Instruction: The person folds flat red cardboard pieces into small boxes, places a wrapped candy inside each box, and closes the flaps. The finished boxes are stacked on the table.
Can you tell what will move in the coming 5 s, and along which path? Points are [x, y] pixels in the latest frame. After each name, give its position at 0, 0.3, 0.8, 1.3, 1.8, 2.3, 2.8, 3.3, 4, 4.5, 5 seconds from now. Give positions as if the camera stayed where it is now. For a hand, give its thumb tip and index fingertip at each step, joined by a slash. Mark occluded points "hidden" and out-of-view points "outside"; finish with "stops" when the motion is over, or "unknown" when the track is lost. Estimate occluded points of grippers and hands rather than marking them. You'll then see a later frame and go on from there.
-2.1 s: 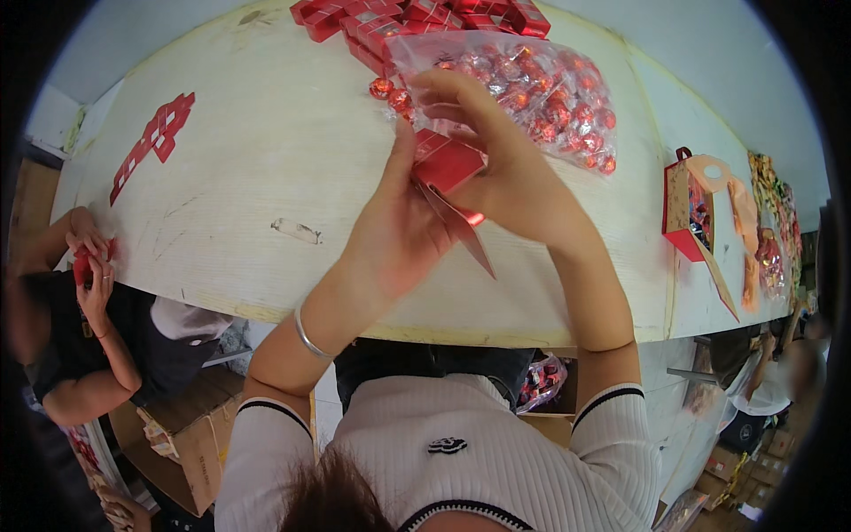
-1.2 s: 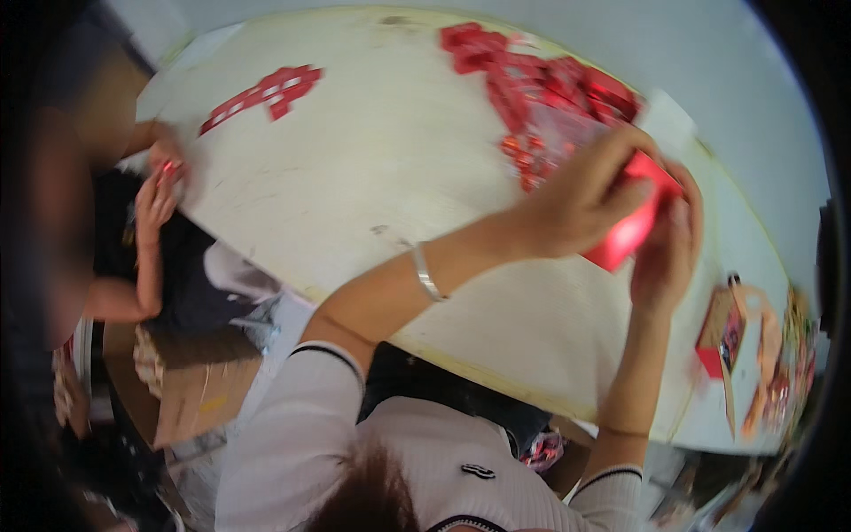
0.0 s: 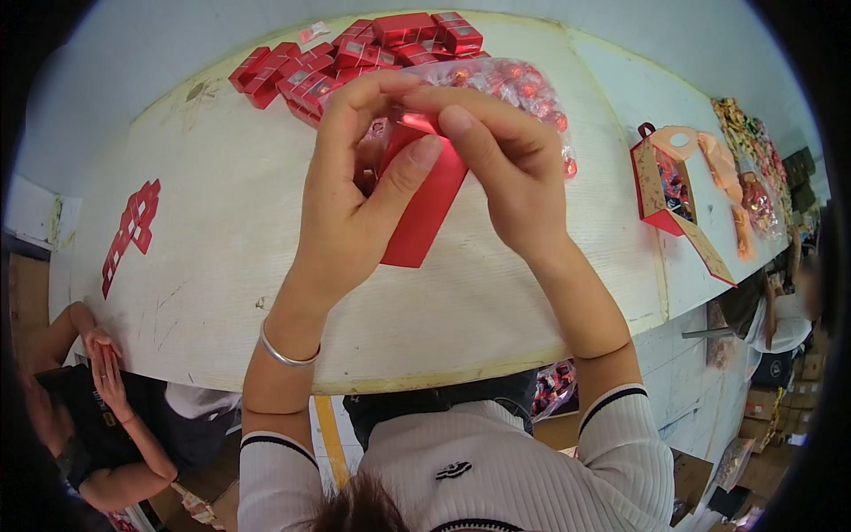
red cardboard box: [419, 193] [416, 174] [362, 42] [388, 45] stops
red cardboard box: hidden hidden [132, 321] [132, 321] [250, 235] [237, 215] [388, 156] [417, 162] [398, 182] [370, 173] [378, 186]
clear plastic bag of candies: [512, 100] [512, 100] [512, 100] [453, 131] [516, 119] stops
handful of red wrapped candies: hidden hidden hidden [397, 151] [402, 153] [320, 170] [430, 109] [469, 103] hidden hidden hidden
left hand: [427, 138]/[407, 80] [390, 112]/[394, 96] [136, 111]/[167, 71] [201, 167]/[174, 139] [275, 235]/[234, 179] [272, 230]/[242, 191] [427, 180]/[401, 154] [448, 196]/[420, 163] [431, 194]/[393, 130] [406, 162]/[349, 101] [410, 171]/[366, 85]
right hand: [436, 133]/[415, 102] [406, 140]/[394, 104] [336, 34]/[336, 21] [426, 177]/[399, 158] [402, 175]/[403, 166] [310, 177]/[312, 164] [403, 116]/[387, 112] [417, 101]/[431, 84] [422, 112]/[397, 84] [416, 92]/[376, 95] [392, 121]/[368, 106]

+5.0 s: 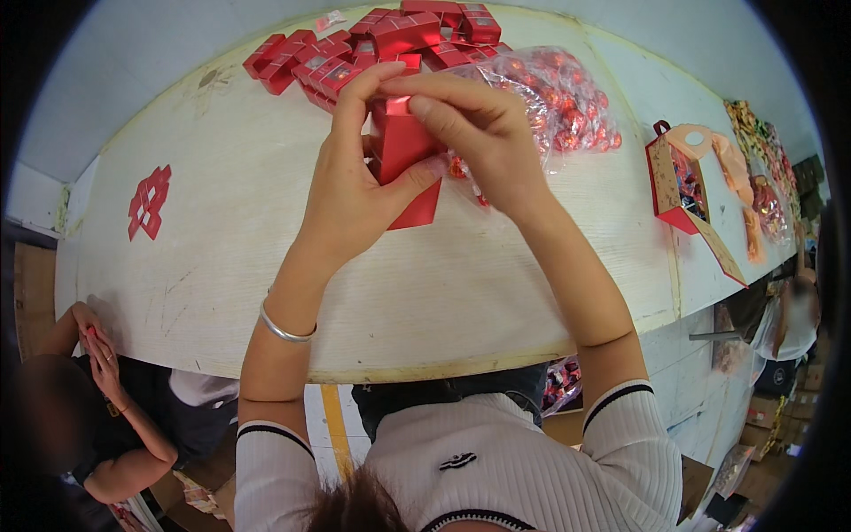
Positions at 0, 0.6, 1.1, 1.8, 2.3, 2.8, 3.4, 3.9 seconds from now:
red cardboard box: [410, 162] [380, 81] hidden hidden hidden hidden hidden hidden
handful of red wrapped candies: hidden hidden hidden [456, 124] [468, 121] [444, 134] [446, 134] [447, 155]
left hand: [437, 154]/[394, 65] [349, 92]/[298, 43] [277, 70]/[288, 53] [347, 89]/[357, 79] [359, 114]/[377, 102] unknown
right hand: [421, 101]/[396, 86] [400, 50]/[388, 27] [413, 157]/[402, 140] [458, 138]/[448, 123] [465, 136]/[459, 101] [433, 163]/[420, 121] [447, 115]/[428, 117] [432, 130]/[428, 139]

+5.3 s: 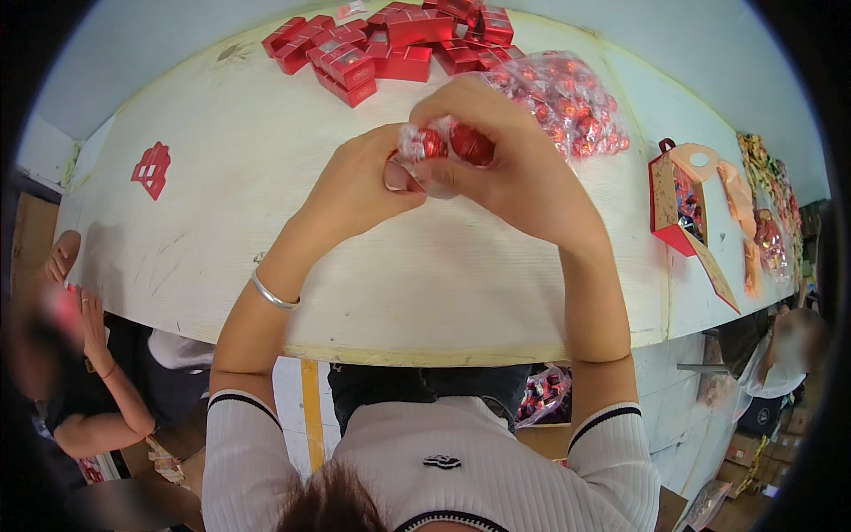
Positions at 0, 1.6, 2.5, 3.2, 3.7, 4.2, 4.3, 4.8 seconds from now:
red cardboard box: [410, 173] [431, 131] [455, 131] [428, 127] [436, 146] [437, 153] [429, 143] [421, 144]
left hand: [420, 194]/[417, 144] [450, 183]/[392, 69] [457, 114]/[446, 82] [469, 115]/[416, 41] [470, 113]/[440, 45] [475, 130]/[450, 39] [456, 104]/[427, 24] [403, 72]/[391, 60]
right hand: [432, 172]/[417, 128] [442, 118]/[467, 36] [496, 96]/[478, 55] [473, 76]/[448, 52] [463, 85]/[448, 61] [458, 98]/[444, 69] [455, 97]/[440, 58] [443, 100]/[431, 67]

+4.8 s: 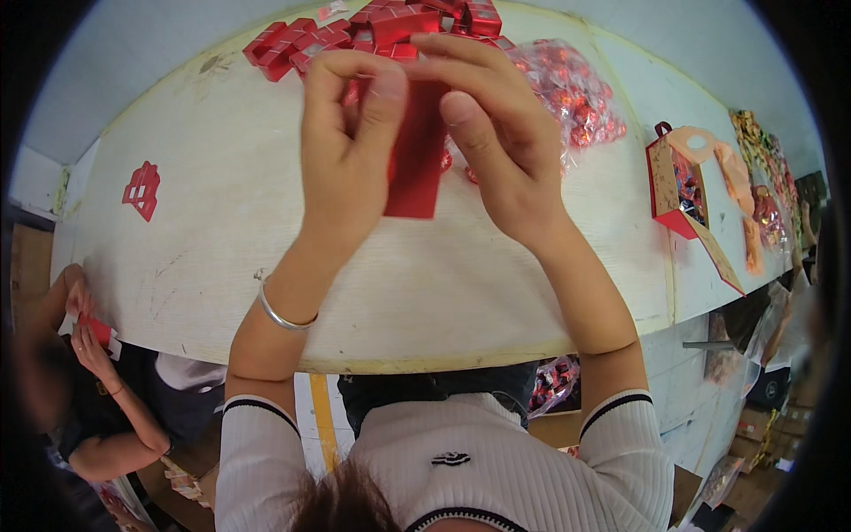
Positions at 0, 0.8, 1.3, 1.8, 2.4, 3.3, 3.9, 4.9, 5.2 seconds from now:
red cardboard box: [415, 149] [413, 38] stops
red cardboard box: [96, 332] [182, 268] [200, 258] [357, 151] [433, 166] [389, 157] [449, 149] [445, 130] [428, 123]
handful of red wrapped candies: hidden [439, 143] [402, 121] [444, 103] [571, 102] hidden hidden hidden hidden
left hand: [392, 78]/[377, 65] [217, 202]/[228, 156] [186, 280]/[178, 229] [340, 180]/[331, 121] [416, 202]/[399, 140] [388, 188]/[363, 129] [340, 135]/[376, 76] [471, 148]/[429, 81] [459, 143]/[375, 53]
right hand: [438, 105]/[422, 69] [450, 146]/[443, 136] [402, 135]/[401, 121] [452, 125]/[453, 107] [554, 41]/[538, 25] [427, 188]/[417, 150] [473, 99]/[469, 4] [483, 88]/[448, 38] [455, 80]/[418, 69]

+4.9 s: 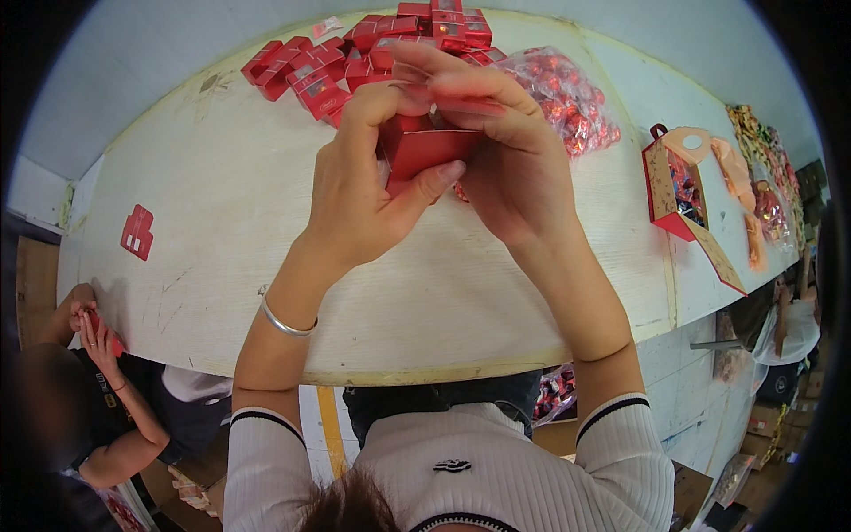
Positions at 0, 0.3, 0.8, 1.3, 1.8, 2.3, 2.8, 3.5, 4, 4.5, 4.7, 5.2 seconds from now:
red cardboard box: [425, 153] [410, 147] [420, 153] [393, 158] [383, 71] [405, 54] stops
red cardboard box: hidden hidden hidden hidden hidden hidden [112, 342] [112, 342] [210, 236] [239, 245] [232, 247] [428, 173]
clear plastic bag of candies: [556, 104] [556, 104] [556, 104] [556, 104] [556, 104] [556, 104] [536, 132] [510, 129] [538, 126] [544, 140] stops
handful of red wrapped candies: hidden hidden hidden hidden hidden hidden hidden [507, 167] [500, 157] [474, 197] [492, 163] [572, 99]
left hand: [459, 165]/[413, 102] [446, 161]/[359, 79] [456, 177]/[396, 54] [430, 144]/[372, 48] [282, 92]/[267, 46] [162, 92]/[178, 67] [182, 87]/[202, 58] [113, 214]/[115, 184] [216, 233]/[191, 217] [237, 270]/[225, 228] [248, 263]/[237, 226] [448, 222]/[409, 183]
right hand: [464, 107]/[427, 61] [434, 103]/[399, 94] [435, 91]/[416, 69] [412, 110]/[385, 87] [407, 67]/[394, 35] [396, 140]/[385, 132] [544, 182]/[535, 153] [525, 205]/[501, 181] [524, 182]/[517, 169] [473, 210]/[461, 190] [478, 183]/[468, 163] [579, 94]/[557, 36]

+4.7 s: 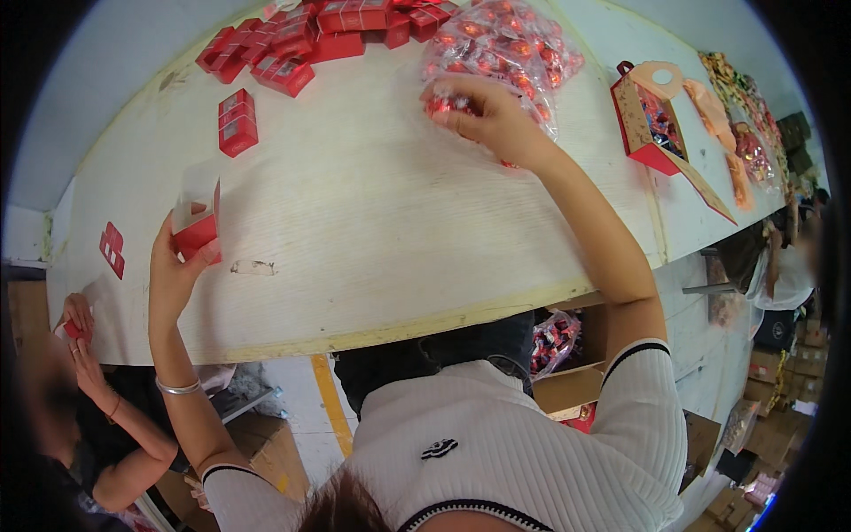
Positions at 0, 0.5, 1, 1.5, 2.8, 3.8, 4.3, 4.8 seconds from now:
red cardboard box: [198, 229] [377, 112] [408, 103] [386, 88] [373, 102] [369, 122] [339, 111] [316, 49]
handful of red wrapped candies: [449, 105] [506, 4] [560, 38] [386, 46] hidden hidden hidden hidden
left hand: [216, 243]/[202, 209] [406, 162]/[362, 129] [437, 155]/[400, 100] [451, 144]/[417, 81] [407, 101]/[366, 63] [402, 85]/[361, 30] [355, 54]/[334, 31] [203, 41]/[206, 25]
right hand: [437, 125]/[425, 108] outside [602, 40]/outside [387, 93]/[391, 68] [426, 31]/[384, 22] [388, 50]/[374, 42] [379, 61]/[355, 27] [343, 36]/[335, 9]

